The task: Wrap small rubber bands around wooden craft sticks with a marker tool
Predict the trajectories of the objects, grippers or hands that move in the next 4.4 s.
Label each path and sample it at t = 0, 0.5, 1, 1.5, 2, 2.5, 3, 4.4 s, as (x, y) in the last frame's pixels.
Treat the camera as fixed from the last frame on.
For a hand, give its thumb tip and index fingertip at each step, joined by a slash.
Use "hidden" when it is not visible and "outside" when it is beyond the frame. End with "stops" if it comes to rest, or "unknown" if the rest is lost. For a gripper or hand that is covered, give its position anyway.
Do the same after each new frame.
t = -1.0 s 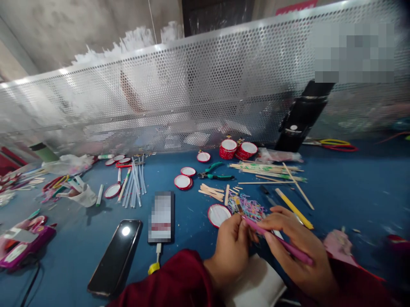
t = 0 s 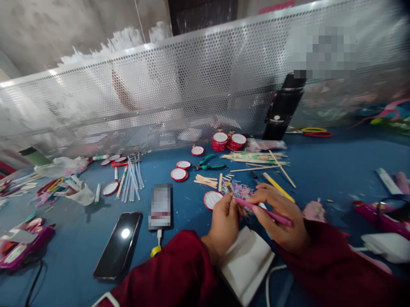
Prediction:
pink marker pen: (263, 211) (269, 213) (276, 223) (273, 218) (276, 215) (272, 207) (268, 208) (265, 208)
wooden craft stick with colored tip: (230, 190) (232, 192) (234, 196) (232, 195) (234, 197) stops
left hand: (238, 194)/(243, 209) (242, 196)/(244, 211) (245, 198)/(243, 211) (247, 200)/(242, 213) (249, 203)/(246, 214) (248, 202)/(246, 211) (250, 203)/(246, 212) (247, 200)/(245, 214)
right hand: (255, 205)/(250, 206) (260, 206)/(255, 207) (263, 215)/(259, 216) (264, 212)/(259, 213) (267, 208)/(261, 209) (264, 201)/(260, 203) (260, 203)/(256, 206) (257, 203)/(255, 208)

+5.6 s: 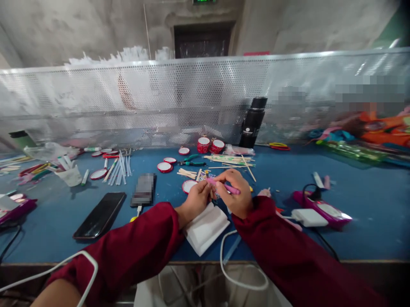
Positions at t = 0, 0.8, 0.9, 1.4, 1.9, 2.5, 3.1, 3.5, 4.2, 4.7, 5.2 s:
right hand: (219, 181)/(216, 183) (218, 175)/(214, 172) (219, 176)/(215, 173) (222, 178)/(219, 177) (219, 180)/(218, 183) stops

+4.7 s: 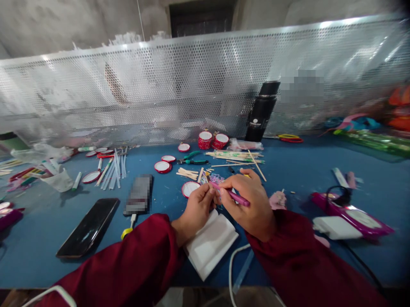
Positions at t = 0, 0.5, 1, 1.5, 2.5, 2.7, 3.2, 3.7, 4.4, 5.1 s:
pink marker pen: (231, 194) (231, 194) (231, 193) (232, 193) (232, 192) (231, 192) (237, 179) (225, 171) stops
wooden craft stick with colored tip: (209, 180) (208, 180) (208, 179) (208, 179) (208, 179) (208, 179) (207, 179) (205, 171) (207, 170) (209, 169)
right hand: (224, 188)/(223, 192) (223, 188)/(223, 191) (223, 188)/(223, 191) (223, 188)/(223, 192) (224, 188)/(223, 191) (224, 187)/(223, 191) (225, 178)/(221, 176) (208, 176)/(213, 168) (207, 177)/(215, 171) (209, 176)/(217, 171)

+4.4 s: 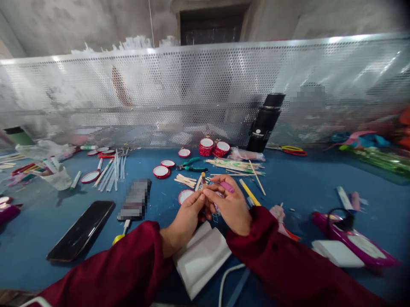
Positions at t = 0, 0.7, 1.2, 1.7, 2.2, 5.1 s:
left hand: (209, 193)/(212, 202) (211, 195)/(211, 205) (212, 194)/(212, 206) (214, 196)/(213, 207) (215, 195)/(213, 208) (175, 216)/(166, 245)

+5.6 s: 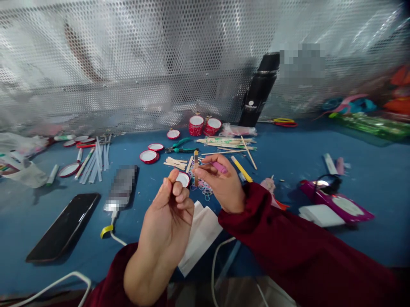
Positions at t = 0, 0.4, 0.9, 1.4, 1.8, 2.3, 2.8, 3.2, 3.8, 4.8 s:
pink marker pen: (217, 166) (216, 166) (214, 171) (211, 176) (206, 178) (207, 179) (207, 179) (208, 177) (207, 176) (198, 176)
wooden craft stick with colored tip: (196, 166) (196, 166) (191, 177) (181, 177) (183, 178) (180, 177) (180, 177) (180, 176) (179, 176) (171, 172)
left hand: (169, 179)/(176, 172) (176, 177)/(182, 169) (205, 186)/(203, 198) (197, 182)/(196, 189) (197, 187)/(196, 194) (196, 184)/(194, 192) (196, 185)/(195, 192) (197, 185)/(195, 192) (195, 184)/(194, 191) (184, 181)/(183, 181)
right hand: (194, 170)/(204, 163) (193, 171)/(204, 163) (190, 176)/(199, 169) (204, 170)/(198, 169) (200, 175)/(196, 176) (200, 176)/(197, 175) (200, 178)/(199, 172) (202, 175)/(202, 176) (202, 172)/(200, 174) (190, 187)/(187, 174)

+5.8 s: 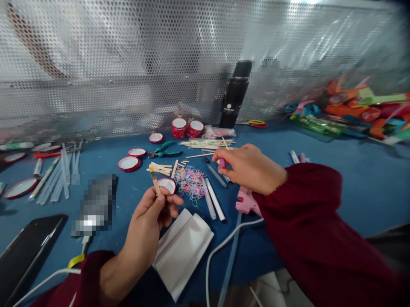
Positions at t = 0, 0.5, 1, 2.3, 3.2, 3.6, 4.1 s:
pink marker pen: (222, 162) (226, 167) (214, 155) (210, 176) (201, 182) (227, 150) (218, 167)
wooden craft stick with colored tip: (156, 182) (164, 187) (158, 188) (160, 185) (149, 187) (155, 184) (162, 186)
clear marker cap: (227, 178) (226, 178) (198, 172) (180, 192) (176, 192) (207, 146) (215, 159)
left hand: (168, 191)/(168, 192) (173, 198)/(174, 194) (177, 196)/(173, 193) (183, 192)/(177, 192) (174, 190)/(169, 199) (173, 188)/(176, 190) (174, 194)/(179, 195)
right hand: (222, 164)/(214, 160) (235, 174)/(221, 166) (201, 176)/(199, 158) (206, 169)/(205, 178) (197, 177)/(198, 180) (218, 154)/(214, 148) (217, 169)/(218, 163)

